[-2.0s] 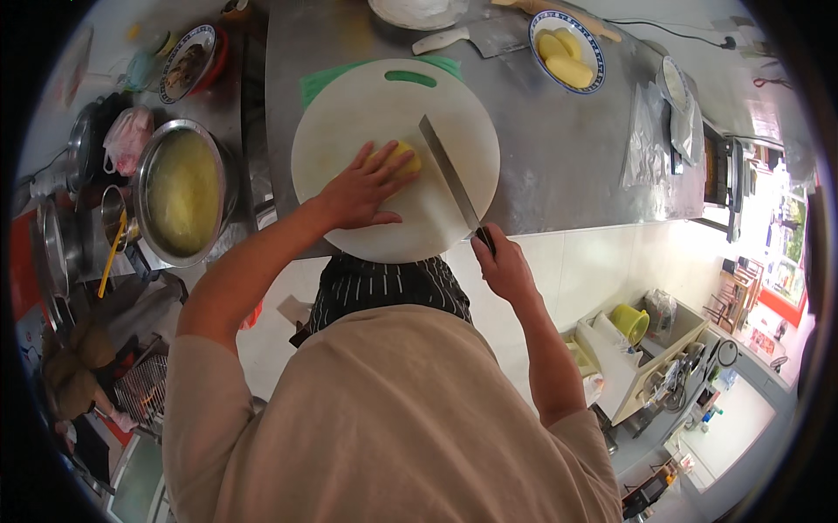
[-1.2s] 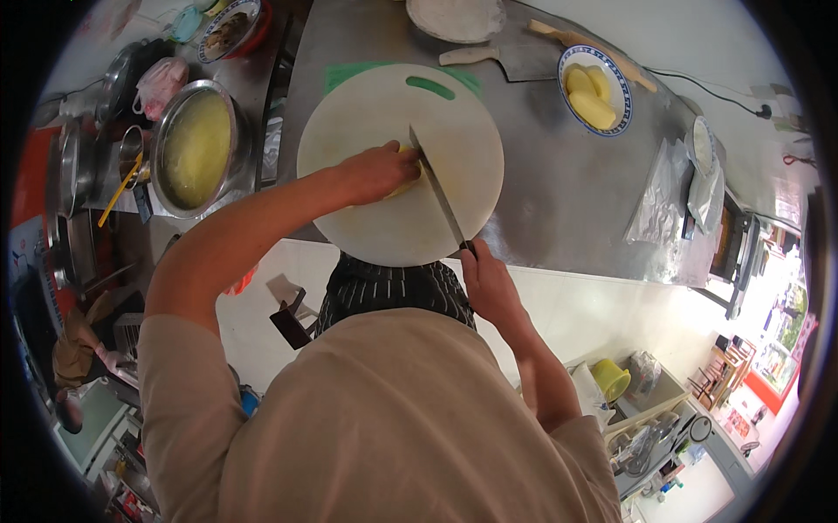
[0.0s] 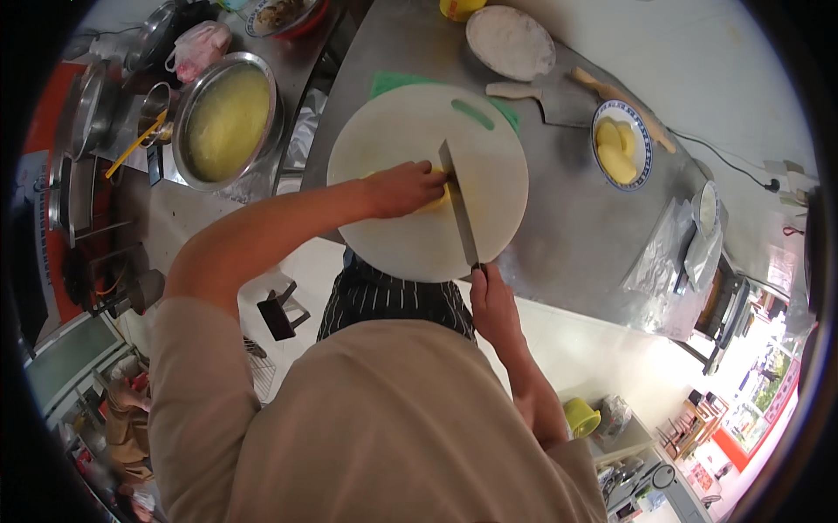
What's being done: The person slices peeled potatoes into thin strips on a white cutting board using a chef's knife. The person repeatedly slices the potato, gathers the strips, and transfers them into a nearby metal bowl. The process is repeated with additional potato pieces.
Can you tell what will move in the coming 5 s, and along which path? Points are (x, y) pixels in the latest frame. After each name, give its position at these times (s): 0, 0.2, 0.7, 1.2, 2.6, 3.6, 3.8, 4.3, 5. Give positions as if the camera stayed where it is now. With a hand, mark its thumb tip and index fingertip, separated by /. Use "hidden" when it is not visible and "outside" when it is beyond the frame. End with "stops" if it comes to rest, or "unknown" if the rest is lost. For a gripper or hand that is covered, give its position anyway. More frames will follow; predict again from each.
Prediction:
black-handled cleaver: (461, 213) (460, 212) (457, 213) (454, 215) (446, 215) (441, 212) (441, 212) (440, 214) (437, 218)
left hand: (418, 198)/(433, 194) (419, 197)/(434, 192) (418, 200)/(433, 196) (417, 202)/(436, 198) (416, 199)/(426, 194) (416, 204)/(424, 198) (416, 205)/(424, 199) (414, 205)/(422, 200) (395, 203)/(411, 200)
right hand: (474, 285)/(475, 279) (472, 276)/(473, 273) (472, 277)/(473, 278) (468, 273)/(472, 275) (463, 271)/(465, 275) (455, 270)/(460, 272) (456, 271)/(462, 275) (453, 270)/(458, 273) (448, 276)/(455, 276)

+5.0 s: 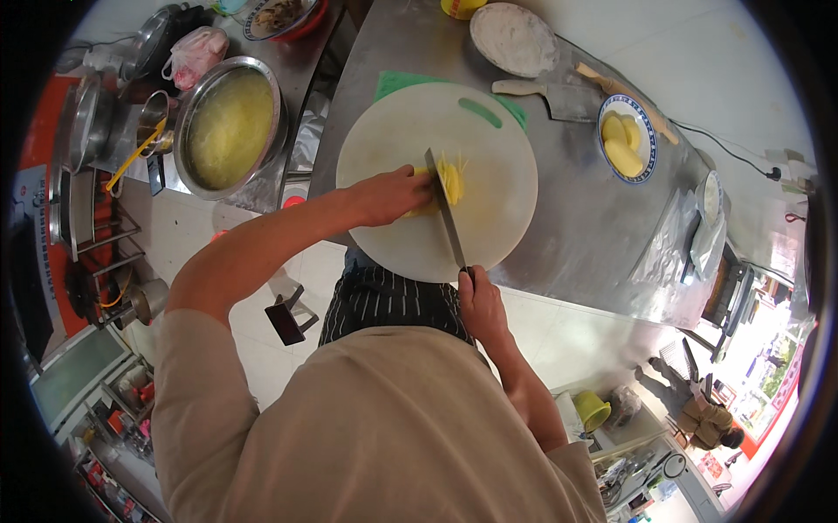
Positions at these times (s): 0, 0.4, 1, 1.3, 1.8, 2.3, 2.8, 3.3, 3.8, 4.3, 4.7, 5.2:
black-handled cleaver: (448, 217) (450, 215) (445, 212) (443, 213) (443, 212) (441, 212) (438, 210) (436, 213) (433, 213) stops
right hand: (461, 276)/(467, 275) (465, 276)/(469, 275) (460, 273)/(465, 275) (460, 271)/(466, 273) (455, 272)/(461, 272) (456, 269)/(460, 272) (454, 270)/(459, 273) (452, 270)/(455, 274) (449, 272)/(453, 274) (443, 273)/(449, 275) stops

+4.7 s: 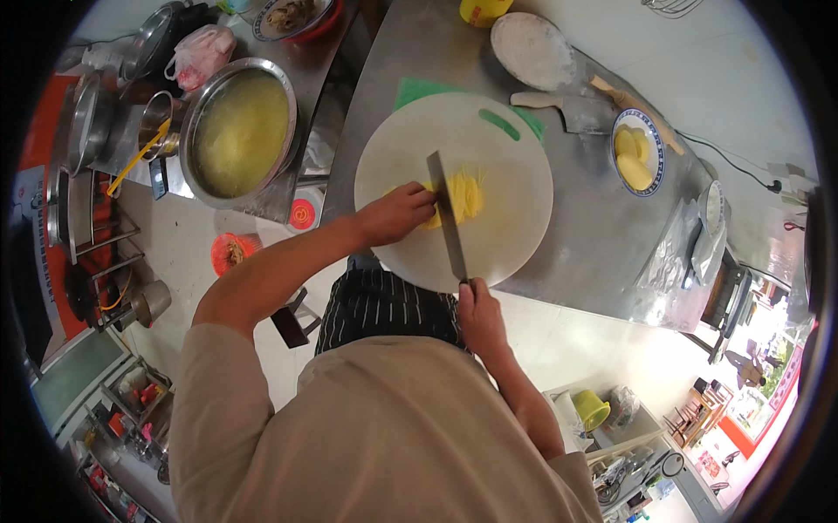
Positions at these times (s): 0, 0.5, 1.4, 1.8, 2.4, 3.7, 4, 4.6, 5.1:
black-handled cleaver: (448, 224) (445, 228) (445, 230) (439, 230) (440, 228) (435, 227) stops
left hand: (417, 222)/(429, 216) (416, 224)/(427, 218) (407, 219)/(421, 216) (404, 219)/(421, 217) (399, 218)/(417, 215) (406, 221)/(415, 216) stops
right hand: (461, 284)/(465, 287) (459, 286)/(463, 288) (459, 284)/(463, 289) (450, 288)/(457, 291) (451, 287)/(459, 290) (452, 286)/(455, 290) (449, 286)/(453, 292) stops

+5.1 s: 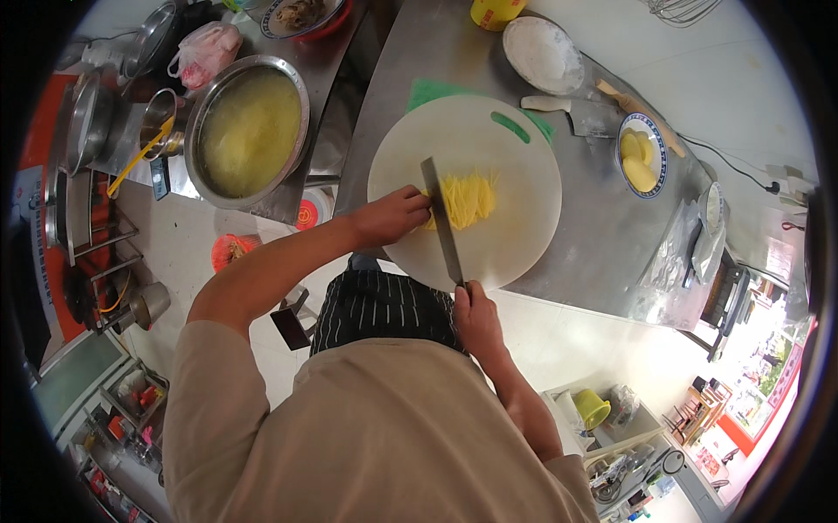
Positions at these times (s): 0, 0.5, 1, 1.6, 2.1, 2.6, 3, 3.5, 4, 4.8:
left hand: (413, 226)/(424, 219) (412, 227)/(422, 220) (391, 207)/(399, 196) (399, 226)/(416, 219) (405, 222)/(422, 216) (402, 220)/(419, 216) (404, 222)/(418, 216) (406, 224)/(421, 217) (402, 224)/(418, 217) (402, 225)/(415, 219)

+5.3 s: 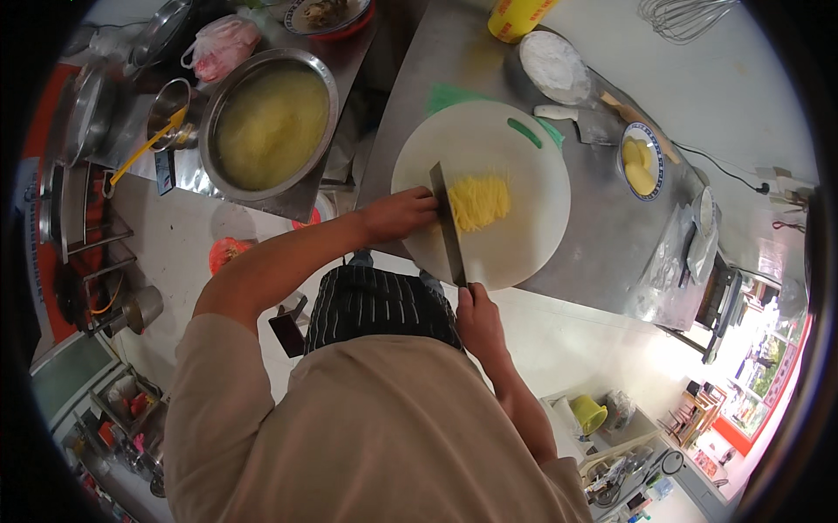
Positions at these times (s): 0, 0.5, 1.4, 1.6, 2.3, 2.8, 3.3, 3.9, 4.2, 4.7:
black-handled cleaver: (448, 231) (447, 234) (439, 233) (436, 235) (431, 230) (428, 224) (424, 232) (464, 228) (445, 204) (322, 146)
sliced peeled potato: (475, 204) (475, 203) (473, 204) (471, 204) (468, 205) (466, 205) (464, 206) (480, 199) (466, 186) (470, 195)
left hand: (420, 224)/(432, 217) (414, 228)/(427, 220) (410, 228)/(420, 221) (409, 227)/(418, 220) (398, 229)/(408, 222) (392, 228)/(399, 222) (392, 227)/(402, 219) (392, 203)/(388, 202) (439, 267)/(447, 230) (329, 148)/(315, 99)
right hand: (459, 288)/(463, 295) (457, 290)/(461, 295) (453, 290)/(458, 296) (452, 290)/(457, 296) (446, 288)/(453, 294) (448, 279)/(454, 283) (445, 285)/(452, 290) (483, 295)/(498, 297) (482, 272)/(500, 274) (381, 195)/(399, 183)

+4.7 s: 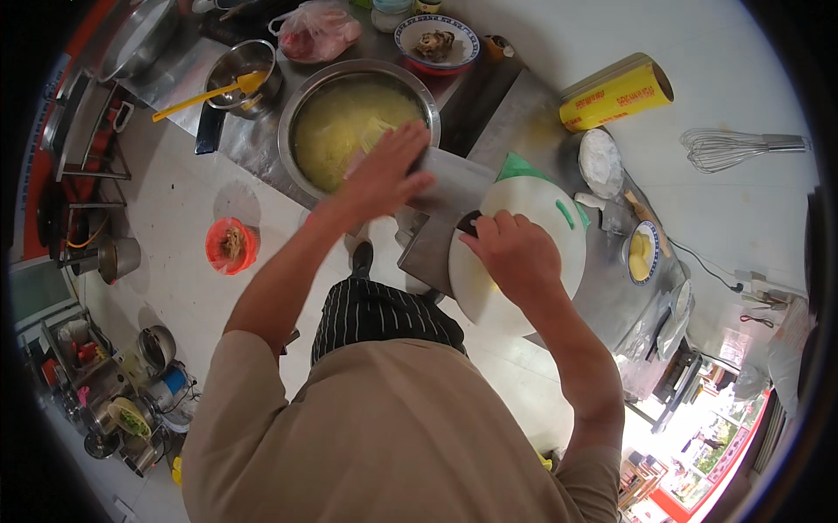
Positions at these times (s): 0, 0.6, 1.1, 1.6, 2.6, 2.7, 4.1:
black-handled cleaver: (429, 182) (568, 275) (549, 275) (501, 268) (400, 156) (400, 155) (532, 291)
sliced peeled potato: (505, 252) (501, 260) (488, 250) (497, 250) (356, 117) (355, 116) (344, 129)
left hand: (425, 183)/(423, 132) (489, 298)/(500, 244) (505, 279)/(498, 235) (521, 275)/(517, 239) (363, 114)/(348, 98) (364, 112)/(349, 96) (507, 236)/(509, 217)
right hand: (470, 242)/(491, 238) (554, 315)/(558, 320) (545, 316)/(540, 323) (492, 314)/(490, 328) (397, 206)/(399, 231) (398, 205)/(400, 229) (515, 329)/(505, 340)

